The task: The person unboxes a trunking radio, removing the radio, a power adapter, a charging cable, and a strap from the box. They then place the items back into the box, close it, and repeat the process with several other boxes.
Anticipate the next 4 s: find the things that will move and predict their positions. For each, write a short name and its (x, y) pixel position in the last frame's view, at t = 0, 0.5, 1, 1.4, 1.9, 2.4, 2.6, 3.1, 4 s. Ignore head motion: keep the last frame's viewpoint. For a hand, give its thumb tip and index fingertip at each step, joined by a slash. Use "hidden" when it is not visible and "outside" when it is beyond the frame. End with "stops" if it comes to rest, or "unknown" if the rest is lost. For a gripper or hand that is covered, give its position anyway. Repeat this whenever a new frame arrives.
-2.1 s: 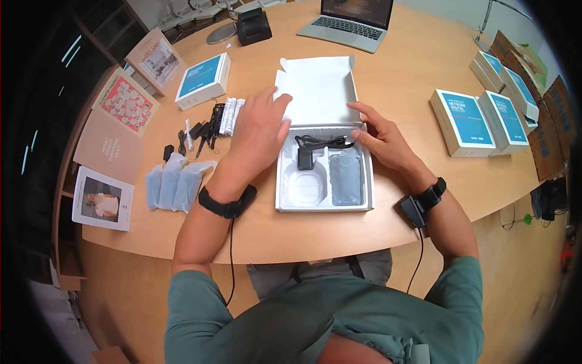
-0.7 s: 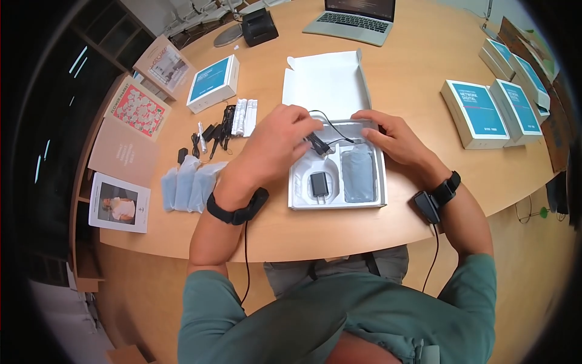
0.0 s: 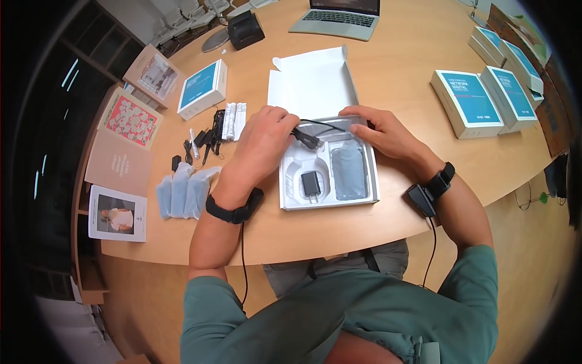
black wrist strap: (316, 122) (259, 90) (235, 136) (231, 131) stops
coiled black charging cable: (306, 138) (301, 137) (301, 137) (305, 137) (197, 137) (200, 141) stops
slim white accessory packet: hidden (328, 143) (328, 143) (328, 143) (328, 143) (328, 143) (326, 140) (218, 117) (218, 120)
black power adapter: (310, 183) (310, 183) (310, 183) (310, 183) (310, 183) (310, 183) (310, 183) (310, 183) (259, 134)
left hand: (289, 137)/(294, 125) (244, 95)/(246, 94) (236, 116)/(232, 108) (290, 141)/(290, 132) (191, 133)/(187, 132) (299, 148)/(300, 144) (303, 156)/(303, 155) (216, 128)/(211, 128) (252, 149)/(255, 130)

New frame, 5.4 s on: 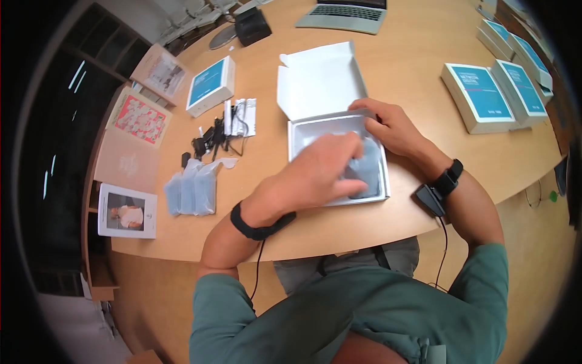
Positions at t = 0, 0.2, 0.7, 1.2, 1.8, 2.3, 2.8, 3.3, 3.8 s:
radio in translucent sleeve: (366, 168) (370, 161) (233, 180) (225, 179) (218, 178) (208, 179) stops
left hand: (358, 186)/(356, 152) (362, 192)/(356, 156) (235, 172)/(235, 161) (236, 193)/(228, 168) (229, 178)/(220, 149) (277, 95)/(287, 85) (288, 130)/(284, 112) (297, 129)/(291, 118) (299, 135)/(292, 117)
right hand: (369, 122)/(354, 111) (368, 122)/(351, 110) (369, 122)/(353, 113) (365, 123)/(352, 112) (368, 122)/(355, 99) (364, 120)/(369, 74) (369, 117)/(359, 87) (378, 113)/(364, 88) (382, 118)/(363, 97)

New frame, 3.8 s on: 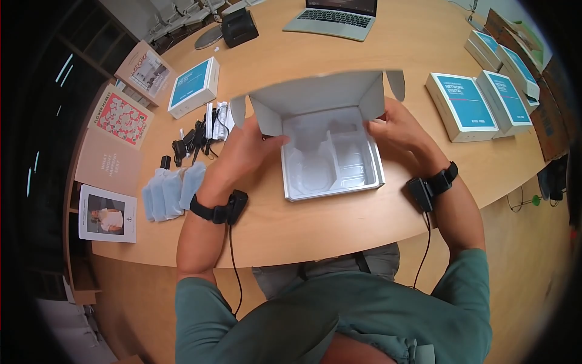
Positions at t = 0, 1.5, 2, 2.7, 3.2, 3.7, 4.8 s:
white and teal radio box: (328, 138) (322, 131) (322, 124) (305, 102) (319, 95) (319, 130) (302, 111)
left hand: (284, 140)/(277, 121) (283, 140)/(281, 99) (296, 149)/(311, 135) (225, 105)/(236, 87) (258, 111)/(264, 70) (285, 143)/(301, 135) (322, 157)/(349, 138)
right hand: (368, 125)/(350, 103) (357, 139)/(348, 98) (351, 143)/(349, 98) (351, 130)/(357, 85) (354, 124)/(362, 79) (347, 147)/(346, 99) (357, 142)/(339, 113)

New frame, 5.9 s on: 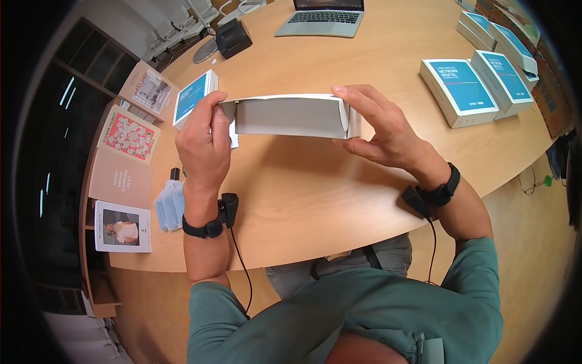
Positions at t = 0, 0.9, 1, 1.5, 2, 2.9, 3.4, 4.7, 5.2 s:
white and teal radio box: (289, 116) (296, 113) (302, 112) (307, 105) (392, 33) (461, 74) (464, 72) stops
white and teal radio box: (194, 96) (194, 96) (194, 96) (194, 96) (194, 96) (194, 96) (194, 96) (285, 61) (308, 105)
left hand: (216, 108)/(222, 95) (250, 121)/(247, 106) (259, 134)/(257, 118) (286, 145)/(275, 111) (307, 162)/(304, 137) (306, 164)/(303, 146) (308, 166)/(304, 151) (256, 97)/(271, 72) (283, 141)/(274, 121)
right hand: (345, 139)/(329, 91) (349, 127)/(334, 91) (356, 124)/(331, 92) (343, 118)/(343, 95) (438, 38)/(437, 24) (467, 81)/(478, 64) (459, 99)/(466, 73) (352, 104)/(352, 86) (347, 104)/(344, 96)

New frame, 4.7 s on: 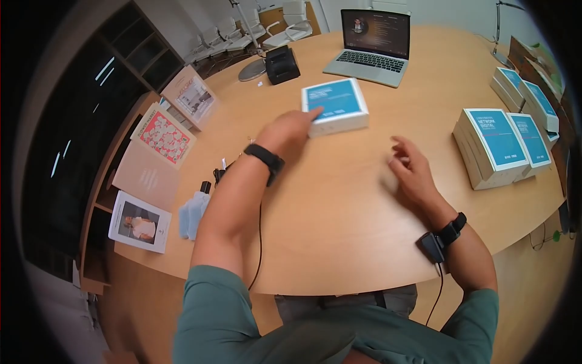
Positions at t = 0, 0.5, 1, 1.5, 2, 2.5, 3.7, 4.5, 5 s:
white and teal radio box: (334, 105) (352, 157) (344, 157) (348, 165) (355, 162) (356, 170) (335, 191) stops
coiled black charging cable: hidden hidden hidden hidden hidden hidden (356, 179) (345, 183) (271, 156)
left hand: (300, 133)/(318, 111) (323, 184)/(316, 163) (323, 185)/(314, 156) (322, 196)/(314, 177) (330, 201)/(331, 160) (318, 199)/(324, 182) (333, 195)/(342, 186) (328, 190)/(326, 182) (264, 163)/(262, 160)
right hand: (389, 160)/(391, 142) (386, 161)/(383, 151) (389, 158)/(388, 141) (395, 157)/(397, 139) (395, 157)/(394, 141) (395, 158)/(387, 142) (373, 201)/(370, 162) stops

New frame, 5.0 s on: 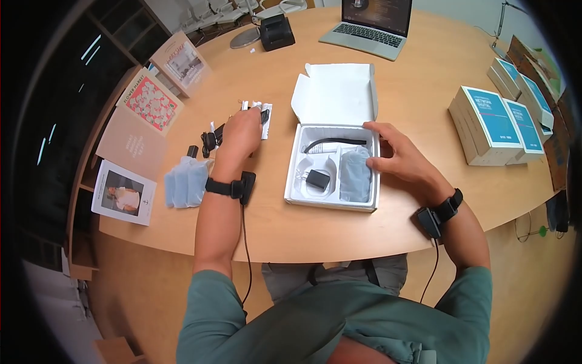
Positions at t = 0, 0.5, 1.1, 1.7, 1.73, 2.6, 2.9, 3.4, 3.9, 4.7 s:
black power adapter: (317, 179) (322, 179) (222, 149) (228, 150) stops
black wrist strap: (334, 140) (334, 140) (334, 140) (339, 140) (339, 140) (247, 111) stops
slim white accessory packet: (335, 147) (335, 147) (335, 147) (335, 147) (335, 147) (335, 147) (336, 145) (301, 131) (266, 120) (266, 120)
left hand: (256, 123)/(254, 120) (314, 185)/(319, 171) (227, 139)/(219, 134) (317, 155)/(315, 154) (316, 155)/(314, 155) (241, 123)/(237, 123) (318, 156)/(318, 153) (291, 137)/(293, 134) (326, 163)/(329, 139) (355, 187)/(356, 158)
right hand: (369, 163)/(366, 128) (370, 162)/(365, 129) (370, 162)/(365, 128) (370, 162)/(367, 128) (370, 162)/(366, 128) (370, 161)/(366, 127) (370, 162)/(366, 128) (369, 161)/(366, 127) (370, 162)/(366, 128) (372, 149)/(365, 126)

